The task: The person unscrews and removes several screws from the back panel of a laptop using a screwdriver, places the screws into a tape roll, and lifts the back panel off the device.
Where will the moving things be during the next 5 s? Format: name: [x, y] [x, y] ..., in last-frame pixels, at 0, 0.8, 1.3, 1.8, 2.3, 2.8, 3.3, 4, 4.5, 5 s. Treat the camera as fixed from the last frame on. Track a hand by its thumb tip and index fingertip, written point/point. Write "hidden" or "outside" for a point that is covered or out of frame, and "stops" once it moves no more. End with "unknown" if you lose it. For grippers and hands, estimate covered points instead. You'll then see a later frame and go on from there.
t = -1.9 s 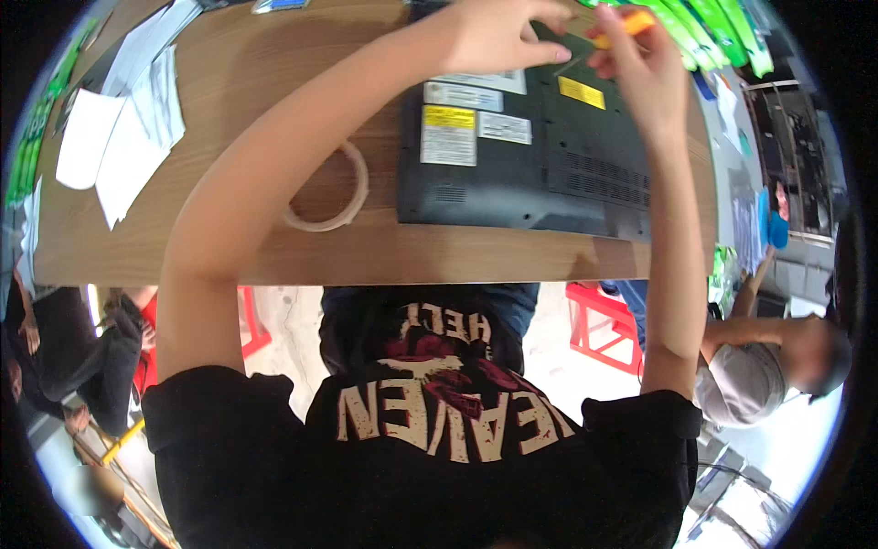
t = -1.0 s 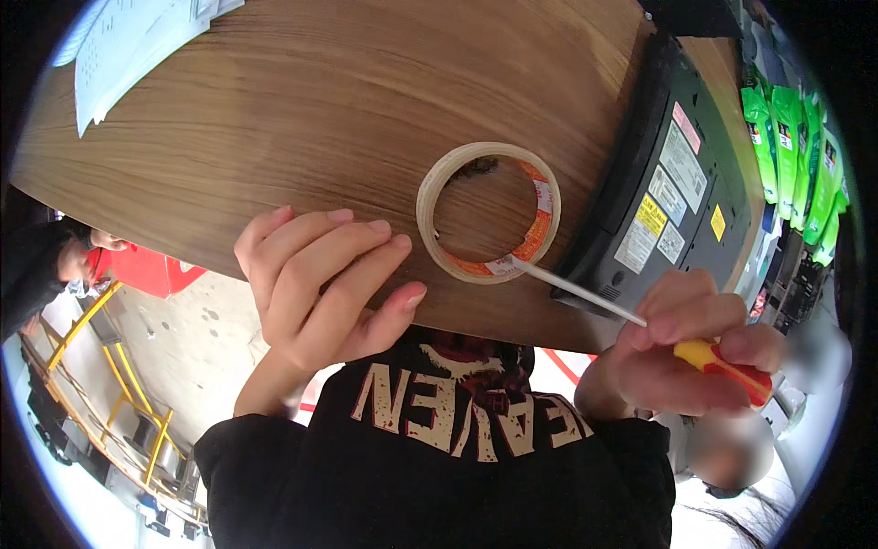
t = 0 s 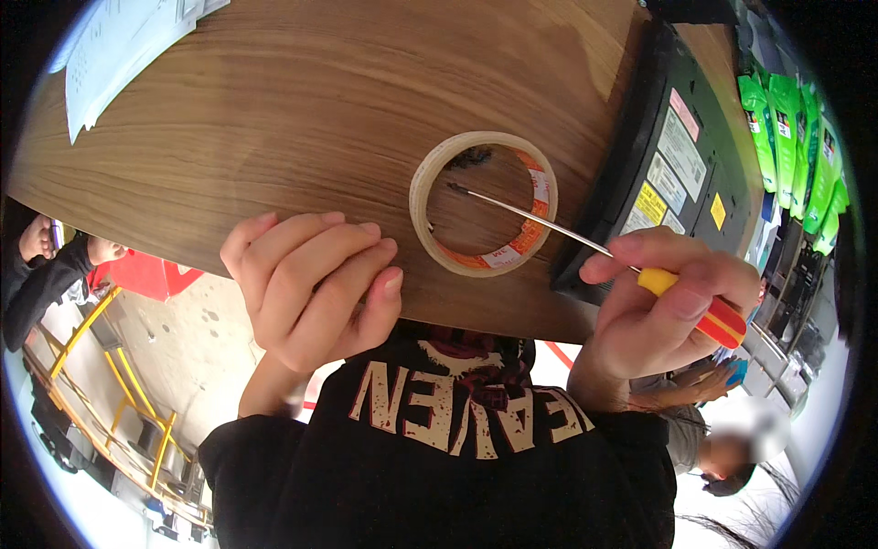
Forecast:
red and yellow screwdriver: [631, 269] [698, 395] [700, 350] [698, 349] [698, 345] [694, 346] [692, 347] [690, 359] [707, 336] [745, 309]
small black screw: [454, 187] [690, 331] [679, 310] [678, 320] [679, 308] [672, 310] [666, 324] [665, 350] [685, 312] [722, 267]
left hand: [389, 260]/[381, 248] [536, 338]/[540, 323] [536, 313]/[526, 296] [681, 297]/[699, 291] [702, 278]/[711, 280] [719, 280]/[724, 278] [648, 368]/[653, 360] [651, 357]/[655, 350] [650, 363]/[657, 351] [662, 359]/[669, 354]
right hand: [677, 309]/[693, 262] [712, 427]/[711, 412] [720, 370]/[718, 360] [716, 366]/[716, 357] [716, 362]/[713, 354] [714, 362]/[710, 355] [715, 359]/[710, 355] [715, 362]/[709, 360] [729, 349]/[727, 343] [769, 325]/[763, 317]

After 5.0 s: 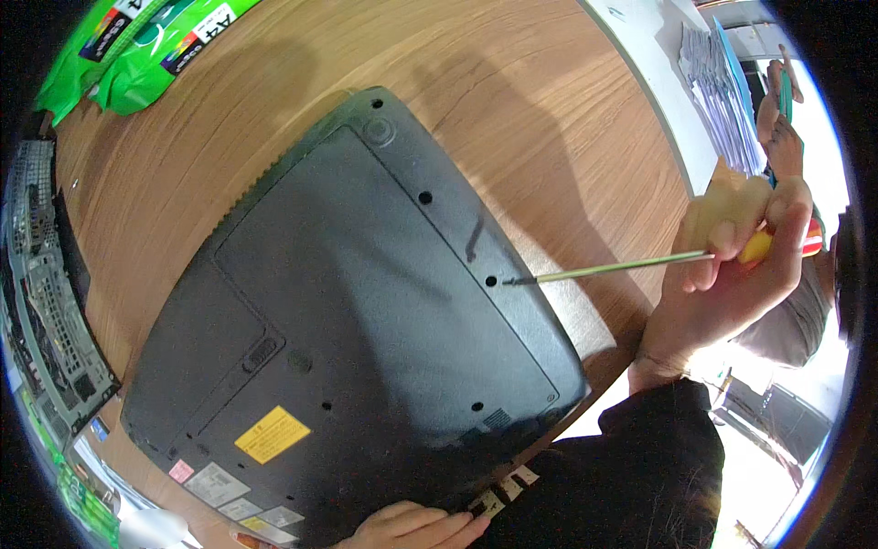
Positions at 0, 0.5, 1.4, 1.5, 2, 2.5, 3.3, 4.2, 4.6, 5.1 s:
red and yellow screwdriver: [689, 257] [677, 275] [680, 301] [682, 292] [673, 229] [684, 220] [640, 228] [552, 233] [578, 272] [608, 182]
small black screw: [509, 283] [503, 282] [509, 372] [521, 371] [569, 331] [554, 278] [447, 198] [390, 145] [410, 141] hidden
left hand: [464, 536]/[481, 522] [456, 533]/[478, 524] [445, 533]/[454, 525] [450, 539]/[462, 528] [431, 548]/[439, 540] outside/[423, 536] outside/[431, 537] [415, 544]/[429, 525] outside/[429, 529] [414, 543]/[425, 512]
right hand: [801, 212]/[766, 216] [802, 227]/[766, 244] [774, 217]/[746, 226] [773, 198]/[742, 217] [716, 129]/[702, 152] [754, 133]/[736, 155] [825, 309]/[782, 181] [633, 443]/[697, 317] [590, 429]/[681, 347] [538, 225]/[621, 159]

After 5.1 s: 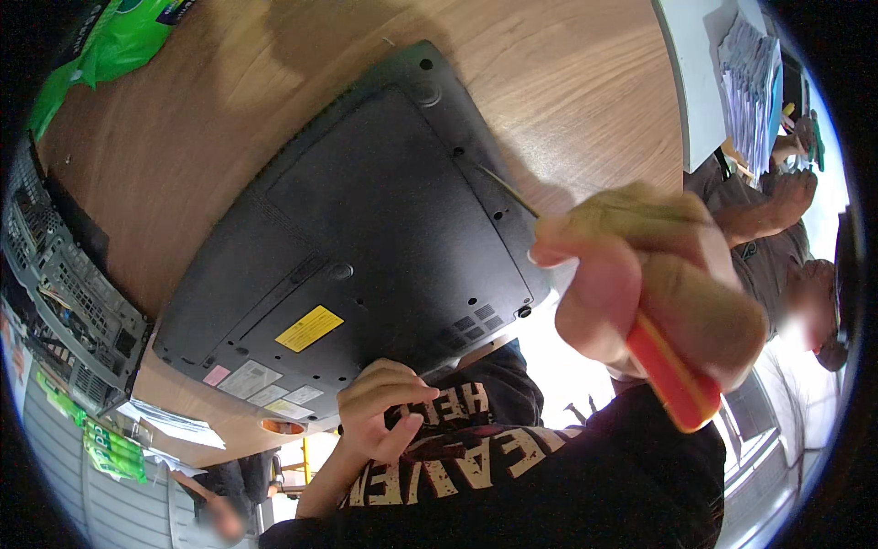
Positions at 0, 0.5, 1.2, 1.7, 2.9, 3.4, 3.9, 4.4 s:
red and yellow screwdriver: [590, 274] [591, 257] [524, 175] [489, 144] hidden [571, 181] hidden hidden
left hand: [421, 415]/[430, 389] [428, 445]/[439, 435] [443, 400]/[451, 403] [411, 395]/[415, 398] unknown
right hand: [545, 285]/[604, 262] [565, 247]/[633, 208] [674, 195]/[702, 90] unknown

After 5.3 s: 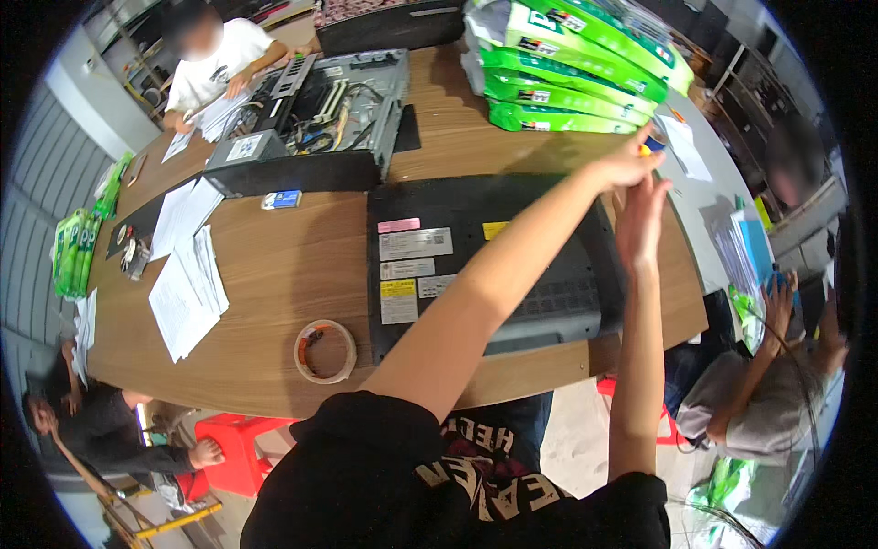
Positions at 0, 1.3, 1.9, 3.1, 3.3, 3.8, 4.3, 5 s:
red and yellow screwdriver: [642, 154] [585, 328] [546, 367] [573, 386] [573, 386] [572, 386] [577, 384] [611, 374]
left hand: [665, 154]/[643, 117] [350, 379]/[296, 318] [295, 363]/[293, 352] [300, 358]/[303, 348] [297, 358]/[300, 340] [310, 354]/[306, 340] [313, 354]/[313, 347] [415, 379]/[427, 376]
right hand: [668, 178]/[636, 152] [595, 311]/[587, 287] [549, 358]/[544, 332] [582, 374]/[573, 355] [581, 374]/[574, 356] [581, 374]/[573, 357] [586, 371]/[577, 352] [641, 346]/[612, 336]

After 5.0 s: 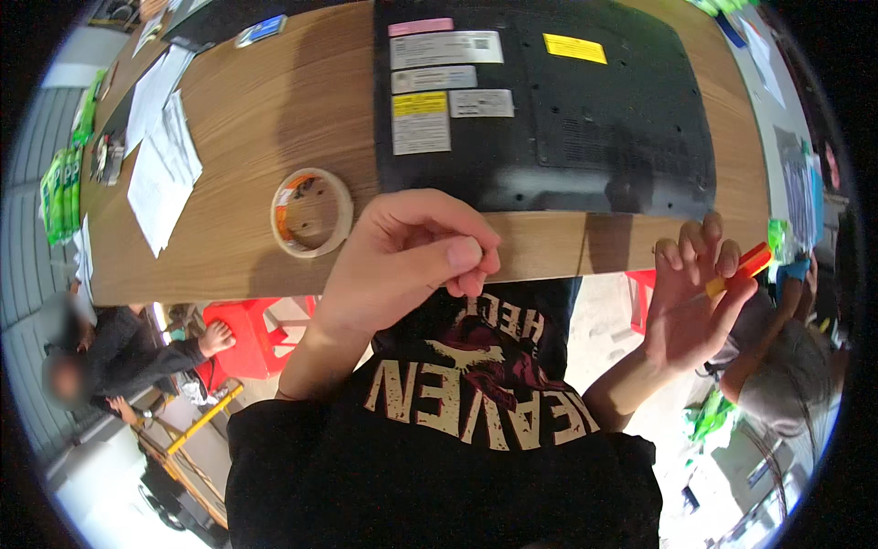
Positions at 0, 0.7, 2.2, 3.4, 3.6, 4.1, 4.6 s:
red and yellow screwdriver: [711, 288] [702, 353] [691, 317] [761, 117] [752, 95] [750, 69] [738, 38]
small black screw: hidden [592, 284] [596, 271] [731, 119] [722, 98] [688, 42] [686, 9]
left hand: [465, 243]/[485, 240] [581, 263]/[606, 245] [587, 250]/[594, 254] [645, 86]/[650, 75] [643, 64]/[644, 54] [636, 26]/[637, 16] [622, 13]/[627, 5]
right hand: [752, 268]/[722, 238] [756, 402]/[750, 359] [739, 338]/[734, 310] [774, 113]/[768, 105] [768, 90]/[761, 86] [769, 64]/[764, 68] [743, 36]/[754, 47]

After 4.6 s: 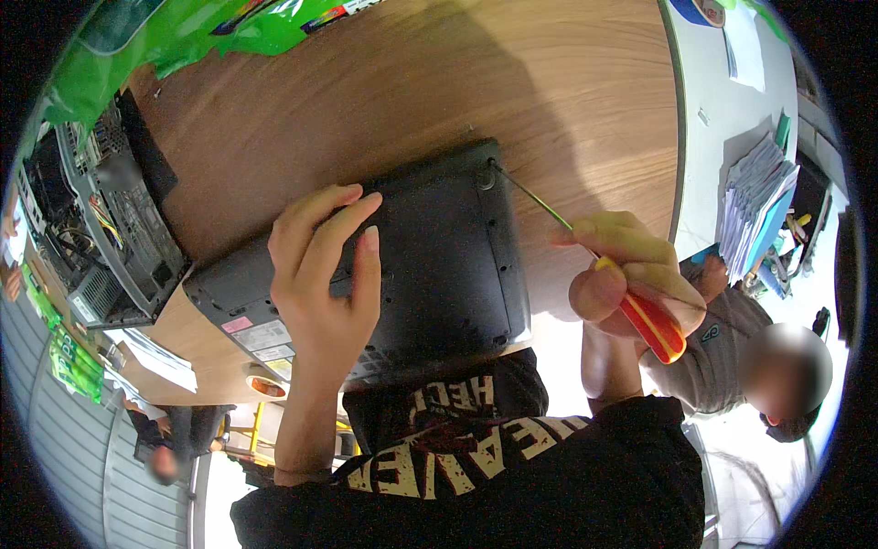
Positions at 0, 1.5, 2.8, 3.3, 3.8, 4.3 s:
red and yellow screwdriver: [597, 257] [605, 223] [567, 266] [544, 262] [562, 219] [527, 129]
left hand: [364, 232]/[370, 204] [345, 234]/[357, 215] [332, 228]/[345, 211] [473, 214]/[491, 187] [508, 185]/[535, 168] [522, 159]/[521, 135]
right hand: [598, 285]/[641, 263] [583, 208]/[603, 201] [544, 282]/[550, 260] [506, 267]/[554, 269] [563, 288]/[587, 252] [622, 240]/[643, 165]

